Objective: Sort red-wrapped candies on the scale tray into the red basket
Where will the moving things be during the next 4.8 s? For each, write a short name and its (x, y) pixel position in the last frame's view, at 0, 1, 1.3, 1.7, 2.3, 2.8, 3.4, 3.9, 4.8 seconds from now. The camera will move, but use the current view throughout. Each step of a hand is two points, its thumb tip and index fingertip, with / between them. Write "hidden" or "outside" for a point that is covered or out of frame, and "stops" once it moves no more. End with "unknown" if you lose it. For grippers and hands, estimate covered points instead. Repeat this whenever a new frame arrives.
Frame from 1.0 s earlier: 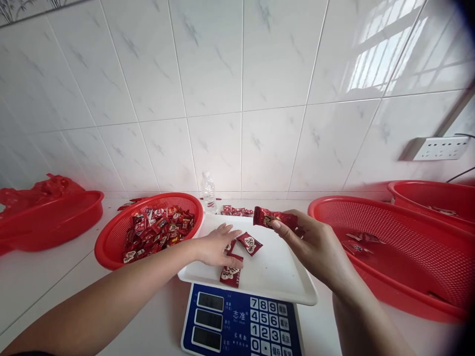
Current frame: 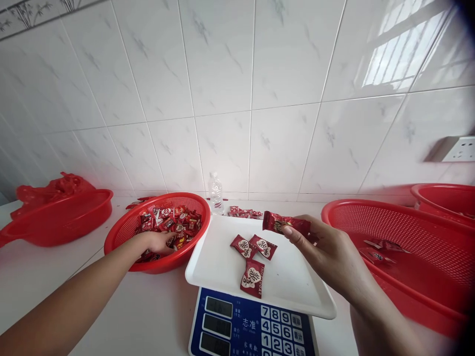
dark red candy with heart label: (253, 277) (253, 277) (253, 277) (253, 277) (253, 277) (253, 277) (287, 292) (275, 260) (270, 262)
dark red candy with heart label: (263, 246) (263, 246) (263, 246) (263, 246) (263, 246) (263, 246) (263, 246) (268, 238) (257, 237)
dark red candy with heart label: (243, 246) (243, 246) (243, 246) (243, 246) (243, 246) (254, 253) hidden hidden hidden
oblong red candy with white label: hidden hidden hidden hidden (235, 267) (255, 272) hidden hidden (257, 273)
left hand: (173, 255)/(178, 237) (162, 260)/(176, 241) (161, 255)/(176, 244) (167, 222)/(168, 224) (235, 250)/(237, 234) (262, 256)/(256, 232) (293, 301)/(282, 249) (278, 277)/(272, 241) (271, 265)/(263, 235)

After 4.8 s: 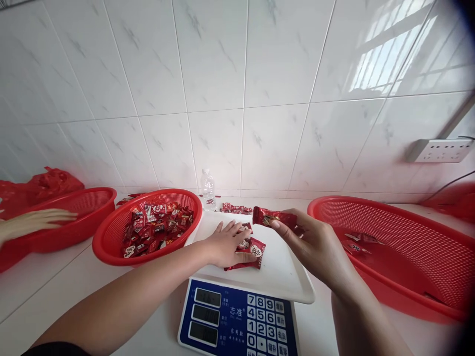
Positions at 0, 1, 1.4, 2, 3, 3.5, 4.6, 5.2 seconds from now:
long dark red candy: (274, 219) (275, 218) (274, 218) (276, 218) (273, 219) (261, 234) (284, 217) (285, 216)
left hand: (258, 256)/(252, 229) (162, 239)/(152, 246) (171, 199)/(165, 209) (227, 231)/(226, 217) (220, 231)/(226, 227) (241, 227)/(240, 216) (248, 232)/(245, 226) (253, 236)/(254, 223)
right hand: (272, 219)/(276, 226) (272, 219)/(277, 225) (270, 219)/(275, 224) (272, 218)/(276, 225) (270, 220)/(272, 226) (258, 236)/(258, 243) (283, 217)/(281, 225) (285, 216)/(284, 226)

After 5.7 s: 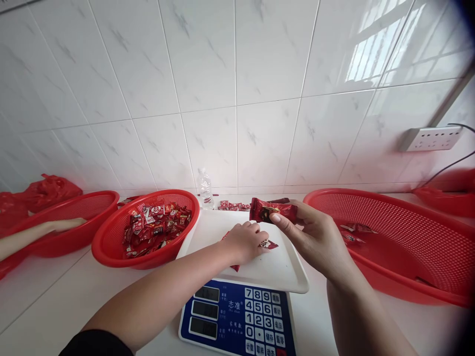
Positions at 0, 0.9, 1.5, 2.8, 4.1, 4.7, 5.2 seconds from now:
long dark red candy: (272, 212) (260, 216) (260, 217) (231, 217) (246, 243) (249, 246) (249, 246)
dark red candy with heart label: (267, 244) (233, 254) (234, 244) hidden hidden hidden hidden
left hand: (269, 247)/(269, 240) (245, 274)/(245, 246) (240, 249)/(236, 242) (148, 197)/(148, 190) (225, 228)/(228, 216) (177, 244)/(187, 231) (174, 224)/(173, 225)
right hand: (271, 211)/(275, 222) (265, 215)/(266, 221) (267, 216)/(269, 223) (251, 228)/(255, 229) (255, 238)/(246, 230) (259, 237)/(250, 225) (261, 237)/(253, 224)

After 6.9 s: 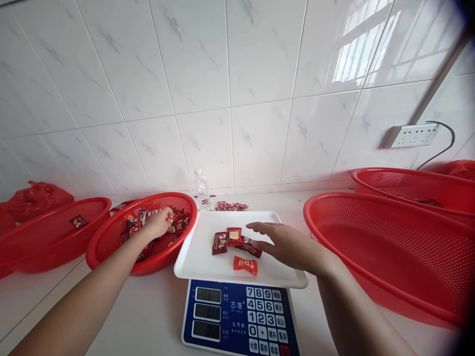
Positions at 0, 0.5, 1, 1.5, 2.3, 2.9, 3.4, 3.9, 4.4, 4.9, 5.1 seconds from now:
orange-red candy with yellow lettering: (246, 265) (246, 265) (248, 269) (263, 243) (367, 254) stops
dark red square candy: (220, 242) (220, 242) (220, 242) (220, 242) (220, 242) (226, 243) (316, 218) hidden hidden hidden hidden
small red and gold candy: (169, 217) (231, 259) (232, 255) (232, 255) (231, 255) hidden hidden hidden hidden hidden hidden
left hand: (176, 220)/(177, 217) (236, 271)/(232, 232) (180, 197)/(187, 182) (162, 200)/(175, 193) (169, 205)/(180, 195) (184, 208)/(192, 199) (222, 233)/(229, 224) (201, 224)/(206, 214) (153, 256)/(146, 247) (153, 266)/(166, 255) (154, 263)/(166, 254)
right hand: (253, 240)/(245, 227) (255, 243)/(246, 227) (246, 270)/(228, 236) (259, 236)/(251, 234) (230, 260)/(224, 228) (226, 241)/(229, 236) (317, 210)/(329, 216) (264, 248)/(262, 235) (280, 255)/(274, 247) (285, 257)/(278, 248) (284, 258)/(279, 250)

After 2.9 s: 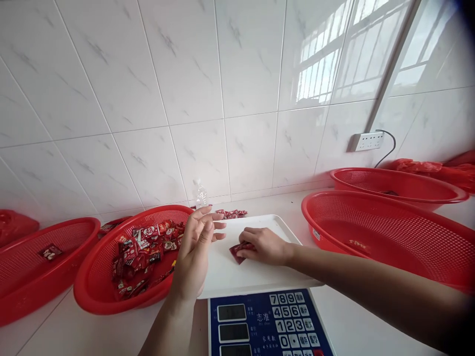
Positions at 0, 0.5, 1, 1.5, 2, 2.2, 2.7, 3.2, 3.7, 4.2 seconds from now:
dark red square candy: (240, 252) (319, 216) hidden hidden hidden hidden hidden hidden hidden hidden
long red candy with white label: hidden hidden hidden hidden hidden hidden hidden (259, 275) (275, 267) (274, 264)
large bright red candy packet: hidden hidden hidden hidden hidden hidden (169, 227) (245, 254) (258, 260) (260, 260)
small red candy: hidden hidden hidden hidden hidden hidden hidden (227, 242) (225, 231) (225, 231)
left hand: (208, 219)/(211, 209) (248, 241)/(251, 231) (219, 235)/(220, 224) (158, 280)/(146, 272) (160, 293)/(171, 278) (160, 289)/(172, 276) (180, 227)/(177, 226) (241, 248)/(236, 229) (249, 264)/(245, 242) (178, 270)/(176, 265)
right hand: (239, 250)/(242, 245) (320, 208)/(329, 213) (285, 251)/(277, 239) (300, 256)/(291, 248) (305, 257)/(294, 250) (306, 258)/(295, 251) (307, 258)/(298, 253) (300, 255)/(290, 252) (285, 300)/(267, 277) (285, 283)/(270, 265)

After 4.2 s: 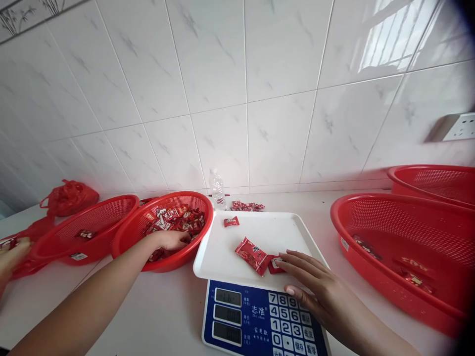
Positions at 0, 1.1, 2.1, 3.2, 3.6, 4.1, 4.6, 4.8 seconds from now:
long red candy with white label: (276, 264) (288, 261) stops
large bright red candy packet: (253, 255) (253, 255) (253, 255) (253, 255) (253, 255) (253, 255) (274, 250) (260, 233)
small red patterned candy: hidden (225, 225) (239, 248) (239, 248) (241, 251) hidden hidden hidden
left hand: (188, 248)/(188, 244) (227, 222)/(228, 214) (226, 218)/(230, 217) (250, 238)/(250, 222) (247, 260)/(249, 230) (248, 233)/(252, 229) (289, 256)/(275, 248) (260, 214)/(260, 227)
right hand: (286, 285)/(274, 264) (287, 281)/(275, 263) (293, 275)/(282, 257) (297, 271)/(286, 257) (296, 274)/(284, 260) (295, 269)/(282, 255) (294, 238)/(280, 223) (283, 234)/(271, 217)

